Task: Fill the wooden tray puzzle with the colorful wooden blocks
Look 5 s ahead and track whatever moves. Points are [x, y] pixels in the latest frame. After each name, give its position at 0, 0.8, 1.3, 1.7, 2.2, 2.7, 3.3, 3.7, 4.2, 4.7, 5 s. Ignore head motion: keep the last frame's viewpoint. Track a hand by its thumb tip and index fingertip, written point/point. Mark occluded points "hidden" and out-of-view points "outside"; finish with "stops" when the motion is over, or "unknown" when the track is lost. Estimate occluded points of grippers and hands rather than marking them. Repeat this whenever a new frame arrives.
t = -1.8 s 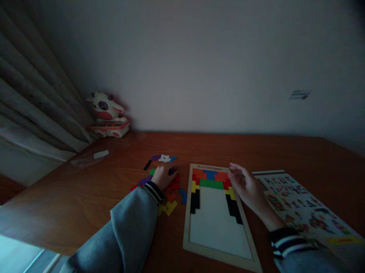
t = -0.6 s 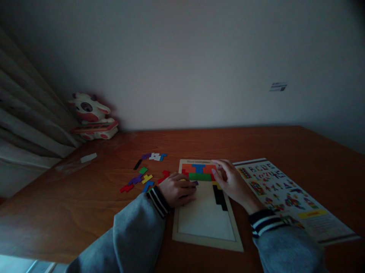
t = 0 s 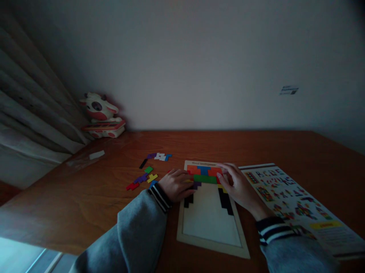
purple wooden block: [151, 155] [152, 157] [152, 160] [174, 166] [215, 178] [216, 179] [214, 187] stops
left hand: [193, 188]/[194, 183] [154, 161]/[156, 159] [155, 160]/[157, 159] [195, 183]/[199, 177] [204, 193]/[207, 183] [201, 190]/[202, 185] [201, 190]/[202, 188] [199, 188]/[200, 186] [157, 165]/[156, 161] [148, 166]/[150, 162] [150, 166]/[150, 161]
right hand: [220, 175]/[217, 165] [219, 177]/[217, 168] [220, 177]/[217, 168] [215, 179]/[211, 174] [215, 179]/[213, 175] [216, 181]/[212, 177] [212, 188]/[210, 183] [215, 182]/[211, 176] [221, 175]/[223, 165] [225, 173]/[230, 160] [224, 173]/[228, 161]

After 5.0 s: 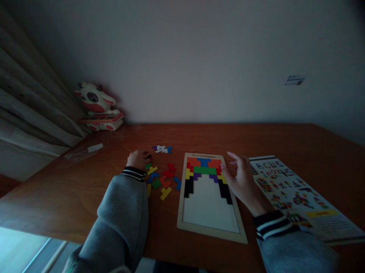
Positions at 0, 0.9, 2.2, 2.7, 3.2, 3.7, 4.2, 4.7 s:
black straight wooden block: [147, 157] [186, 160] [206, 180] stops
left hand: [149, 159]/[149, 154] [187, 162]/[186, 159] [203, 190]/[205, 182] [202, 189]/[204, 180] [200, 182]/[202, 173] [165, 158]/[168, 156] [165, 158]/[168, 152] [168, 159]/[169, 158]
right hand: [224, 165]/[228, 153] [219, 168]/[216, 160] [211, 182]/[210, 179] [211, 181]/[212, 179] [213, 176]/[211, 176] [220, 169]/[217, 167] stops

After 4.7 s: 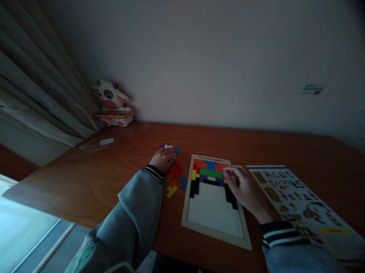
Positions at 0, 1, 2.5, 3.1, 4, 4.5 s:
left hand: [175, 158]/[176, 157] [176, 160]/[178, 157] [206, 183]/[209, 180] [208, 185]/[210, 183] [205, 182]/[211, 175] [195, 209]/[201, 197]
right hand: [226, 174]/[224, 171] [235, 166]/[231, 166] [215, 183]/[211, 181] [214, 183]/[211, 177] [227, 172]/[223, 171] [238, 225]/[229, 205]

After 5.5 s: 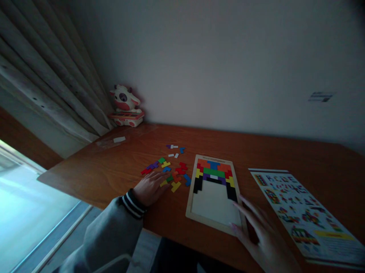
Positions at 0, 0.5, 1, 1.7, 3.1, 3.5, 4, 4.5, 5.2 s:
red wooden block: [183, 165] [183, 165] [183, 165] [186, 167] [186, 163] [187, 162] [203, 189] [198, 194] [199, 193]
red wooden block: [181, 171] [181, 171] [181, 171] [178, 170] [174, 167] [175, 166] hidden hidden [175, 168]
left hand: [168, 184]/[172, 174] [179, 182]/[182, 174] [184, 172]/[185, 168] [184, 173]/[185, 169] [180, 168]/[182, 167] [181, 168]/[182, 164] [185, 174]/[188, 173] [184, 172]/[185, 173] [180, 170]/[180, 167]
right hand: [236, 224]/[235, 202] [237, 224]/[237, 201] [238, 222]/[239, 200] [239, 221]/[240, 200] [183, 167]/[182, 164] [185, 166]/[182, 162] [208, 193]/[201, 188] [208, 204]/[197, 199] [212, 193]/[205, 184]

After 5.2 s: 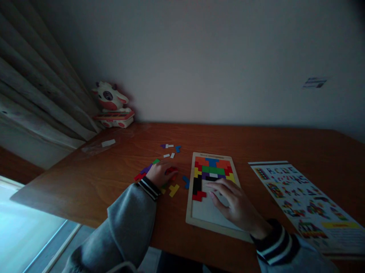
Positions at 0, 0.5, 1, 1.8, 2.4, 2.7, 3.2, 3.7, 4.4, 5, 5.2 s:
red wooden block: [171, 171] [174, 166] [211, 172] [216, 189] [224, 204] [224, 203] [224, 193] [219, 192] [219, 191] [219, 194] [216, 193]
left hand: [177, 172]/[177, 168] [179, 170]/[177, 165] [211, 172]/[207, 174] [207, 180]/[209, 180] [207, 183]/[209, 183] [206, 182]/[209, 182] [206, 182]/[208, 182] [207, 183]/[209, 183] [214, 197]/[218, 191] [216, 194]/[218, 190] [213, 191]/[218, 189]
right hand: [213, 195]/[205, 187] [234, 175]/[231, 169] [223, 181]/[220, 175] [221, 198]/[215, 189] [224, 212]/[219, 200] [226, 209]/[220, 198] [233, 206]/[226, 196] [221, 199]/[218, 190] [228, 193]/[222, 184] [233, 196]/[226, 187] [230, 210]/[221, 196]

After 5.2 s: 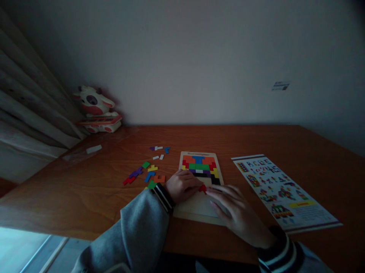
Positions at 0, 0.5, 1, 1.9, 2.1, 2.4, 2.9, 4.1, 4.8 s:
red wooden block: [203, 189] [215, 196] [218, 194] stops
left hand: [199, 187]/[204, 185] [201, 211]/[214, 202] [202, 196]/[206, 193] [187, 200]/[189, 172] [186, 198]/[186, 172] [184, 196]/[183, 177] [155, 189]/[144, 168] [159, 161]/[159, 153] [157, 159]/[157, 153]
right hand: [215, 203]/[207, 191] [219, 222]/[211, 205] [221, 216]/[218, 199] [224, 211]/[223, 193] [224, 212]/[223, 194] [226, 213]/[224, 194] [226, 215]/[225, 196] [220, 164]/[219, 161] [220, 164]/[219, 159]

